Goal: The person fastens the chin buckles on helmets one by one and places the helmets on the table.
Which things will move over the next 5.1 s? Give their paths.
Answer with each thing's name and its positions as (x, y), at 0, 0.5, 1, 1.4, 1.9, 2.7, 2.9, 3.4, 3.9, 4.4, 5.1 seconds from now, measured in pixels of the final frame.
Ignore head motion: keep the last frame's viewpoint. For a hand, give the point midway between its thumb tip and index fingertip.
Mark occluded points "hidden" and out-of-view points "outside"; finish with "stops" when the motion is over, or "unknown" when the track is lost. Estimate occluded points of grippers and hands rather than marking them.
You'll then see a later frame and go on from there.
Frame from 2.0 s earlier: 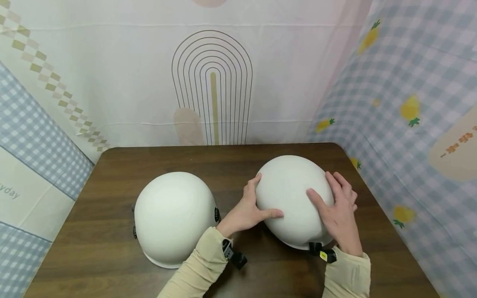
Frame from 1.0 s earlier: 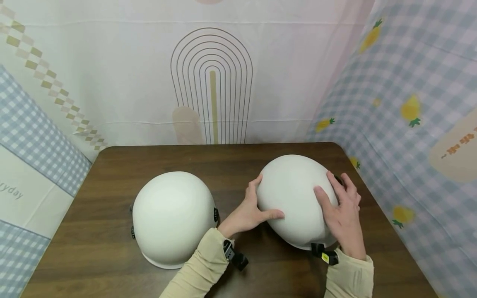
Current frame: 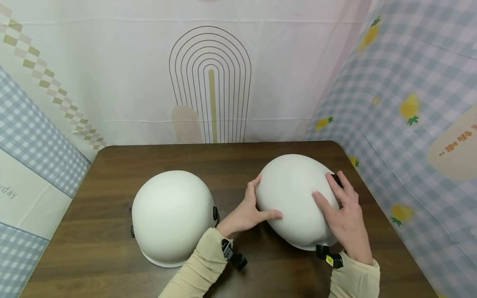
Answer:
left hand: (271, 190) (271, 190) (268, 190) (269, 191) (268, 193) (267, 195) (267, 195) (266, 197) (266, 197) (275, 188) (294, 190)

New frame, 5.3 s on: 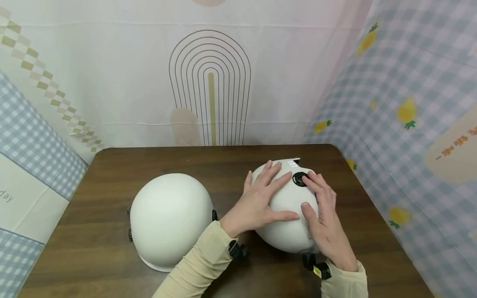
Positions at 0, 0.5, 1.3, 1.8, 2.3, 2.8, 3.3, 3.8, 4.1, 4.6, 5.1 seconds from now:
white helmet with chin strap: (286, 205) (278, 207) (278, 209) (281, 210) (281, 210) (280, 213) (282, 214) (281, 213) (283, 214) (286, 214) (288, 215)
left hand: (296, 193) (299, 193) (298, 195) (299, 198) (294, 198) (289, 200) (281, 199) (277, 199) (274, 201) (271, 203) (268, 199)

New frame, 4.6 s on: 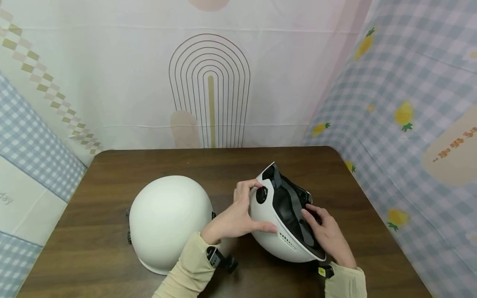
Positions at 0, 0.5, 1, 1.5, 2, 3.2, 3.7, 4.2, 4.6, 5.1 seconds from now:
left hand: (270, 205) (267, 200) (264, 199) (260, 200) (258, 202) (253, 212) (253, 214) (252, 217) (256, 218) (262, 200)
right hand: (306, 206) (308, 205) (311, 203) (311, 203) (314, 202) (311, 202) (310, 201) (310, 201) (311, 201) (323, 199)

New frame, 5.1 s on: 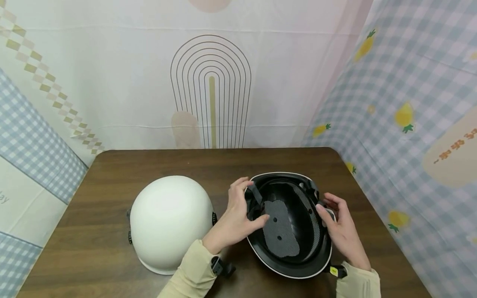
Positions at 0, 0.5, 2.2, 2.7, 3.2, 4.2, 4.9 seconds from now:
left hand: (263, 200) (276, 201) (271, 213) (269, 220) (267, 217) (263, 216) (262, 211)
right hand: (324, 200) (330, 202) (323, 216) unknown

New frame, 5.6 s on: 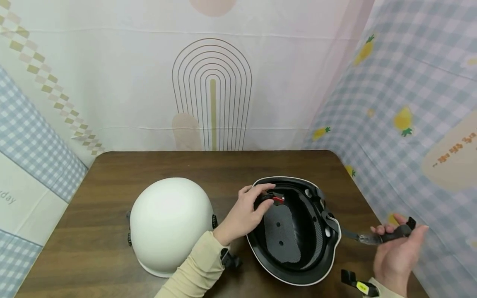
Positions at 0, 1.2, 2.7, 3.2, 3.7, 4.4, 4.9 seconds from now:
left hand: (276, 194) (284, 208) (285, 217) stops
right hand: (408, 220) (325, 217) (299, 217) stops

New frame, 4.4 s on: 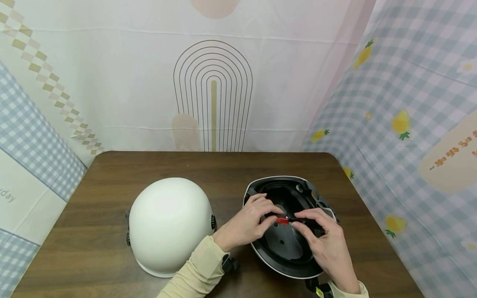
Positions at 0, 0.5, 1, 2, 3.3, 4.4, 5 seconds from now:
left hand: (282, 217) (282, 217) (284, 221) (282, 221) (280, 220) (252, 197) (247, 197)
right hand: (295, 220) (295, 220) (293, 222) (288, 226) (284, 242) (264, 247) (264, 241)

